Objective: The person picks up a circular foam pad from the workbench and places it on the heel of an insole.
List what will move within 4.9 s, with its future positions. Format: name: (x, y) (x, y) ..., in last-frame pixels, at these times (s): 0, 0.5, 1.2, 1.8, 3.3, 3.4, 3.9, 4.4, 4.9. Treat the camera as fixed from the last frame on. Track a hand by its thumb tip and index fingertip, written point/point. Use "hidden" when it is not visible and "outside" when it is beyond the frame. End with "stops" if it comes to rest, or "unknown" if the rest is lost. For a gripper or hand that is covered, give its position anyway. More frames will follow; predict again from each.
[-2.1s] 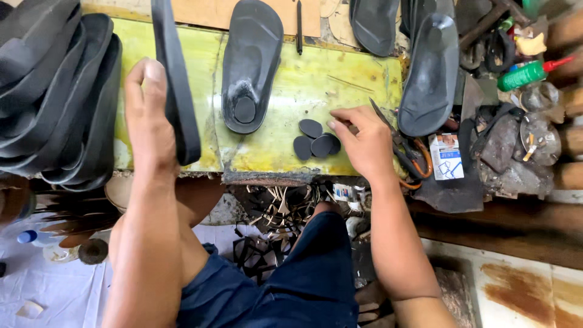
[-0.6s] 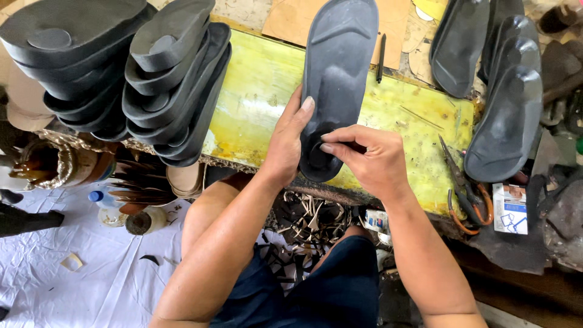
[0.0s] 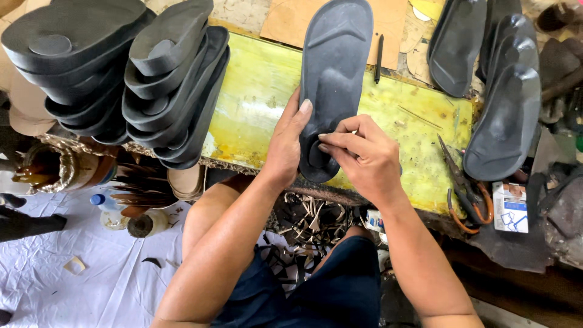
black foam insole: (334, 88) (336, 87) (321, 87) (327, 90) (147, 9) outside (35, 14) outside outside
round black foam pad: (318, 154) (323, 151) (312, 148) hidden (178, 97) (116, 61) hidden hidden hidden
left hand: (305, 101)/(303, 79) (307, 101)/(306, 80) (292, 105)/(288, 88) (325, 93)/(299, 70) (162, 40)/outside outside (77, 3)/(45, 4) (95, 167)/(104, 153) (309, 126)/(314, 111)
right hand: (325, 139)/(323, 136) (343, 132)/(375, 103) (303, 132)/(340, 101) (337, 126)/(353, 103) (320, 171)/(315, 144) (315, 174)/(311, 149) (303, 181)/(298, 166) (438, 140)/(438, 126) (523, 107)/(527, 98)

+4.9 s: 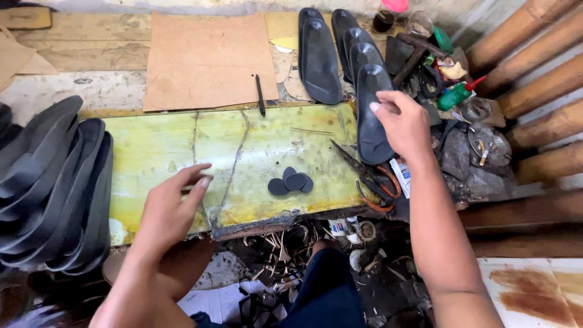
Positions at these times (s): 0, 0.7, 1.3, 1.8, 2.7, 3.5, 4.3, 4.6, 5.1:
black foam insole: (320, 60) (316, 70) (269, 95) (194, 163) (187, 155) (174, 119) hidden hidden (247, 175)
black foam insole: hidden hidden hidden (205, 184) (185, 183) stops
round black foam pad: (296, 181) (296, 181) (296, 181) (296, 181) (296, 181) (346, 159) (335, 161) (324, 159) (316, 165)
left hand: (206, 186)/(210, 170) (216, 164)/(220, 155) (189, 158)/(181, 140) (178, 172)/(158, 163) (200, 193)/(144, 167) (192, 158)/(146, 143) unknown
right hand: (372, 107)/(374, 98) (309, 74)/(334, 47) (286, 88)/(278, 67) (209, 123)/(198, 107) (303, 191)/(307, 174) (341, 164)/(340, 164) (332, 159)/(340, 159) (329, 155)/(331, 155) (323, 162)/(330, 159)

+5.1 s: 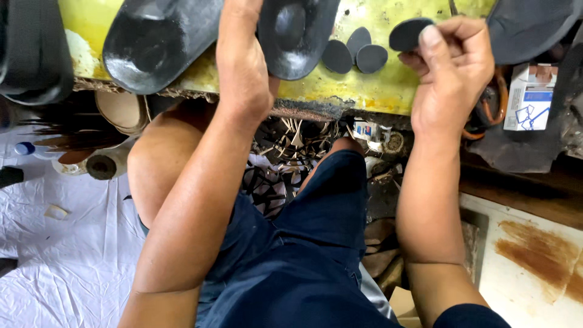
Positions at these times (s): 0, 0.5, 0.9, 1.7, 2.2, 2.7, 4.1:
black foam insole: (297, 14) outside outside outside outside outside outside
round black foam pad: (411, 35) (377, 47) (318, 38) (289, 47) (287, 45) (284, 45) (234, 123)
left hand: outside outside outside outside outside outside (147, 67)/outside
right hand: (432, 31)/(445, 29) (399, 35)/(404, 19) (338, 24)/(344, 7) (299, 22)/(294, 18) (304, 15)/(294, 14) outside (259, 72)/(283, 9)

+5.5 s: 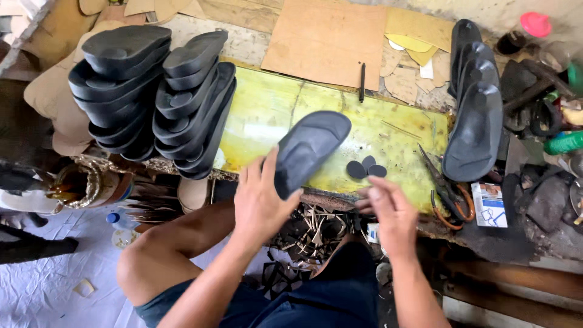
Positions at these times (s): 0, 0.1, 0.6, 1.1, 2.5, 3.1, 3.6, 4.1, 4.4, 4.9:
black foam insole: (305, 153) (312, 184) (280, 193) (283, 209) (300, 191) (300, 191) (299, 191) (299, 192) (297, 193) (293, 189)
round black foam pad: (376, 171) (376, 171) (378, 176) (373, 185) (289, 245) stops
left hand: (298, 193)/(275, 148) (308, 221)/(276, 174) (260, 206)/(280, 194) (250, 211)/(283, 208) (265, 209)/(291, 204) (265, 208)/(291, 204) (264, 210)/(289, 205) (263, 208)/(291, 204) (267, 211)/(294, 209) (259, 217)/(287, 210)
right hand: (372, 192)/(368, 178) (335, 207)/(338, 184) (364, 172)/(367, 162) (374, 183)/(375, 177) (284, 240)/(279, 234) (283, 242)/(279, 239) (286, 241)/(281, 239) (287, 237)/(281, 235) (323, 227)/(325, 215) (280, 245)/(300, 225)

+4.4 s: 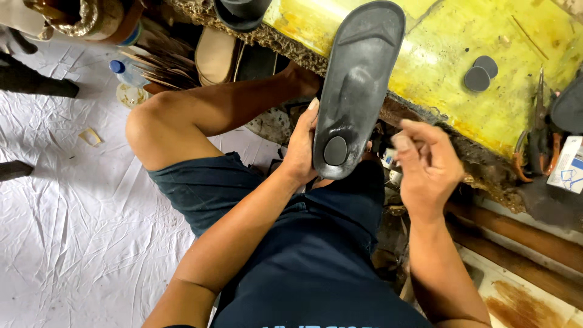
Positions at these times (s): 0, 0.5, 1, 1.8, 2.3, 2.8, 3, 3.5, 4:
black foam insole: (358, 89) (352, 83) (335, 90) (356, 48) outside outside stops
black foam insole: (570, 105) (570, 105) (570, 105) (570, 105) (570, 105) (570, 105) (570, 105) outside (450, 49)
round black foam pad: (335, 150) (332, 151) (326, 158) (320, 120) hidden hidden hidden hidden hidden
left hand: (327, 100)/(360, 107) (313, 106)/(348, 106) (300, 97)/(343, 102) (323, 36)/(323, 1) outside outside (353, 84)/(366, 61) (345, 83)/(364, 59) (404, 81)/(405, 6)
right hand: (394, 139)/(400, 125) (326, 147)/(352, 130) (332, 152)/(337, 132) (393, 146)/(360, 120) (362, 155)/(352, 142) (467, 99)/(484, 80) (568, 85)/outside outside outside

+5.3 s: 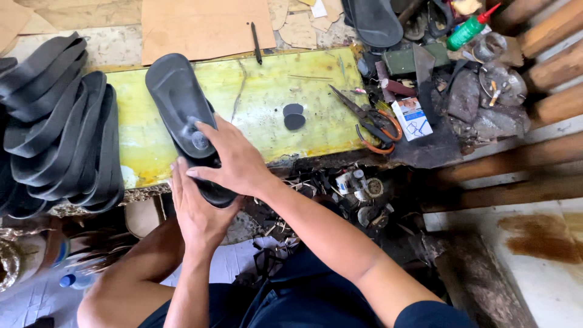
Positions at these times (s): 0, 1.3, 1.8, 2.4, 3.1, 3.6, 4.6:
black foam insole: (182, 105) (225, 117) (225, 117) (229, 146) (254, 161) stops
black foam insole: (205, 173) (171, 142) stops
round black foam pad: (294, 121) (294, 121) (312, 122) (275, 192) (287, 192) (244, 208) (246, 210)
left hand: (248, 195)/(183, 159) (210, 190)/(190, 173) (251, 223)/(256, 210) (223, 211)/(239, 205) (244, 216)/(263, 203) stops
right hand: (192, 170)/(199, 119) (299, 130)/(303, 118) (306, 126)/(304, 120) (268, 194)/(262, 184) (293, 190)/(286, 172) (247, 198)/(242, 197) (247, 198)/(242, 200)

